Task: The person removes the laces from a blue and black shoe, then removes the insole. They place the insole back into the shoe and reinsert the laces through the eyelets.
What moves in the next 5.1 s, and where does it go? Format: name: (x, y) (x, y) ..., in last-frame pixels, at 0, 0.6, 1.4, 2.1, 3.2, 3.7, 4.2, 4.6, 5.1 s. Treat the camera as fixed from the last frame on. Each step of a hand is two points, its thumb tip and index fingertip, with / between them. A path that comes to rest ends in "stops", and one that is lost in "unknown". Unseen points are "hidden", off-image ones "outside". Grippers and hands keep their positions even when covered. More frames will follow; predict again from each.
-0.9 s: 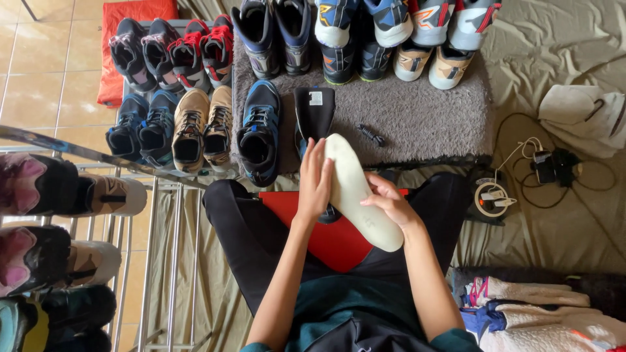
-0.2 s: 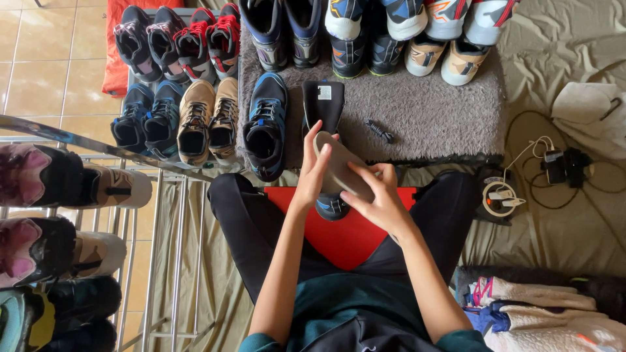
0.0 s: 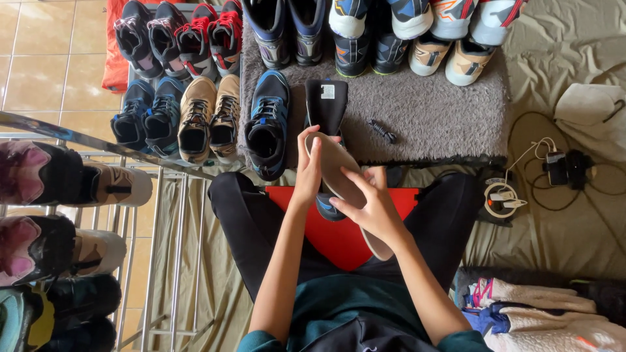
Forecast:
insole, white on one side and brown on the other: (350, 192) (354, 196) (331, 189) (326, 175) (327, 169) stops
left hand: (317, 139)/(319, 127) (299, 132)/(307, 128) (310, 156)/(309, 152) stops
right hand: (333, 205)/(342, 172) (340, 189)/(343, 177) (326, 165)/(332, 166) (328, 162)/(333, 158) (339, 190)/(332, 181) (324, 173)/(325, 165) (330, 190)/(326, 162) (335, 185)/(324, 164) (342, 185)/(333, 170)

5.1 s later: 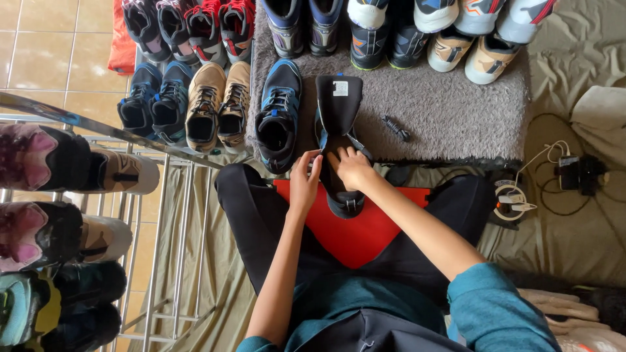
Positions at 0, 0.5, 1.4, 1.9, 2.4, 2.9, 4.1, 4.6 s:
unlaced blue and black shoe: (340, 151) (341, 152) (340, 154) (342, 152) (345, 153) (346, 156) (347, 163) (346, 165)
bundled dark shoelace: (395, 128) (394, 132) (344, 157) hidden hidden hidden hidden hidden
left hand: (319, 156)/(320, 152) (339, 186)/(323, 162) (342, 188)/(328, 173) (319, 153)/(315, 142) (327, 154)/(333, 143) (324, 156)/(331, 143) (342, 174)/(340, 158) (343, 182)/(337, 178)
right hand: (352, 182)/(343, 166) (384, 128)/(380, 121) (350, 171)/(352, 170) (340, 195)/(341, 191) (334, 204)/(343, 186) (341, 189)/(343, 181) (367, 152)/(358, 155) (351, 186)/(357, 192)

